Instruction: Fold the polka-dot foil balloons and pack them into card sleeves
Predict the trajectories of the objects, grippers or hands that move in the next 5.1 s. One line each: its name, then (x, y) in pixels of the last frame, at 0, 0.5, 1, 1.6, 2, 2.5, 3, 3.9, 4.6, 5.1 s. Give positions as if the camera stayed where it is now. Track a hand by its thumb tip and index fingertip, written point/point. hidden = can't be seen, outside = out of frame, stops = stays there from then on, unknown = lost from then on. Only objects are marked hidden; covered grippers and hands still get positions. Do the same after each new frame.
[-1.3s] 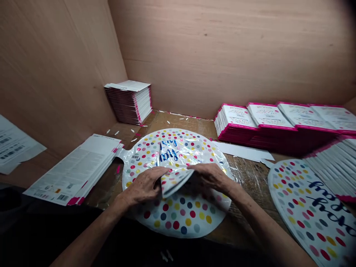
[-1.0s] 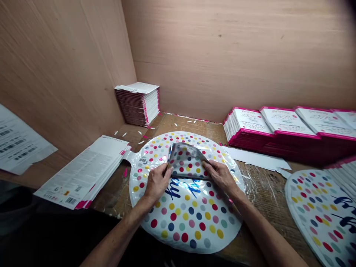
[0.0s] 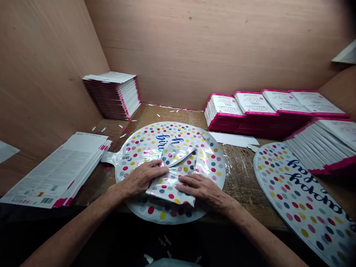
polka-dot foil balloon: (174, 177) (176, 162) (180, 171) (194, 195) (196, 196) (203, 197) (187, 195) (188, 187) (189, 175) (190, 194)
white and pink card sleeve: (56, 168) (56, 168) (56, 168) (56, 168) (62, 165) (161, 165) (176, 156) (180, 148) (180, 137) (183, 157)
left hand: (154, 177)/(169, 172) (164, 160)/(158, 153) (167, 159)/(159, 153) (90, 165)/(83, 167) (72, 161)/(70, 168) (141, 173)/(150, 170) (169, 167)/(169, 165) (169, 162)/(170, 166) (181, 162)/(171, 154) (158, 160)/(191, 159)
right hand: (189, 195)/(178, 188) (187, 155)/(192, 160) (176, 163)/(177, 157) (190, 177)/(195, 183) (191, 177)/(195, 184) (200, 180)/(203, 186) (182, 173)/(188, 178) (190, 169)/(195, 157) (194, 168)/(199, 156) (196, 203)/(185, 190)

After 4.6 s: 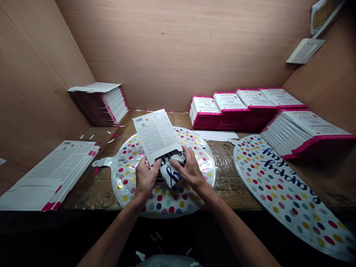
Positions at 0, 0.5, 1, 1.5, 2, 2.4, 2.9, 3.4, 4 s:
polka-dot foil balloon: (171, 171) (169, 185) hidden hidden hidden hidden hidden hidden hidden
white and pink card sleeve: (157, 136) (157, 152) (161, 159) (177, 170) (181, 179) (184, 179) (184, 177) (180, 176) (170, 171)
left hand: (163, 159)/(156, 153) (138, 158)/(173, 156) (147, 160)/(171, 161) (175, 174)/(176, 165) (179, 181)/(182, 170) (181, 183)/(185, 172) (181, 222)/(181, 201) (177, 194)/(173, 189) (172, 183)/(173, 184)
right hand: (175, 164)/(180, 152) (175, 193)/(164, 182) unknown

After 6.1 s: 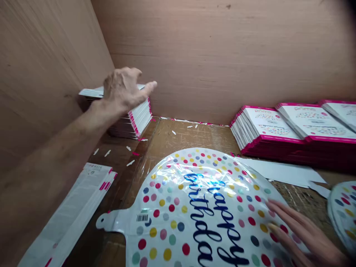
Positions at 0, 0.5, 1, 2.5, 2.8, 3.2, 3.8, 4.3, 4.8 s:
polka-dot foil balloon: (207, 219) (207, 219) (202, 203) (215, 213) (231, 201) (253, 229) (215, 213) (223, 209) (226, 209)
left hand: (157, 85)/(139, 82) (201, 263)/(196, 225) (213, 252)/(209, 217) unknown

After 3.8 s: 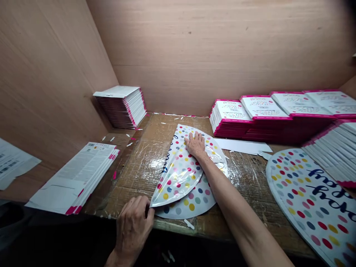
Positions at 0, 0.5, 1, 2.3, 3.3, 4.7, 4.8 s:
polka-dot foil balloon: (186, 172) (194, 171) (196, 171) (188, 161) (188, 162) (173, 174) (165, 179)
left hand: (148, 205)/(147, 213) (186, 183)/(181, 165) (184, 183)/(179, 166) (161, 170)/(161, 175) (184, 184)/(182, 164) (144, 179)/(142, 178) (141, 179)/(147, 169)
right hand: (187, 139)/(192, 134) (197, 161)/(203, 151) (221, 154)/(229, 151) unknown

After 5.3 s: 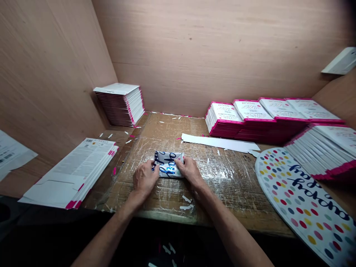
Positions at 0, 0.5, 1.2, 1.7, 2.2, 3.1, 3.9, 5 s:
polka-dot foil balloon: (169, 165) (168, 167) (186, 198) (186, 199) (214, 211) (177, 215) (181, 206) (188, 185)
white and pink card sleeve: (68, 171) (68, 171) (68, 171) (121, 177) (167, 182) (157, 181) (168, 166) (180, 158)
left hand: (157, 165)/(154, 165) (160, 165)/(152, 158) (104, 169)/(100, 165) unknown
right hand: (176, 160)/(178, 166) (167, 163)/(170, 158) (180, 181)/(186, 189) (185, 182)/(187, 190) (210, 191)/(213, 197) (175, 198)/(176, 199) (182, 187)/(184, 178) (186, 211)/(196, 179)

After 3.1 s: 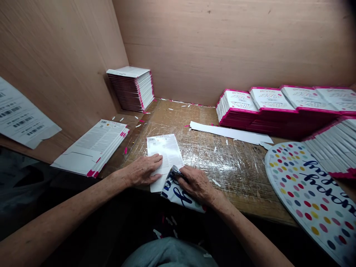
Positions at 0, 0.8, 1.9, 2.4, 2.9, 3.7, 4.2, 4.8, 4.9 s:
polka-dot foil balloon: (181, 193) (185, 186) (194, 167) (188, 184) hidden hidden hidden hidden hidden
white and pink card sleeve: (165, 160) (176, 147) (189, 141) (191, 146) (193, 152) (204, 177) (213, 179) (216, 181) (211, 179)
left hand: (160, 175)/(161, 168) (165, 164)/(167, 167) (182, 156)/(174, 152) unknown
right hand: (180, 178)/(181, 180) (188, 169)/(189, 162) (190, 189)/(201, 162) (194, 197)/(186, 184) unknown

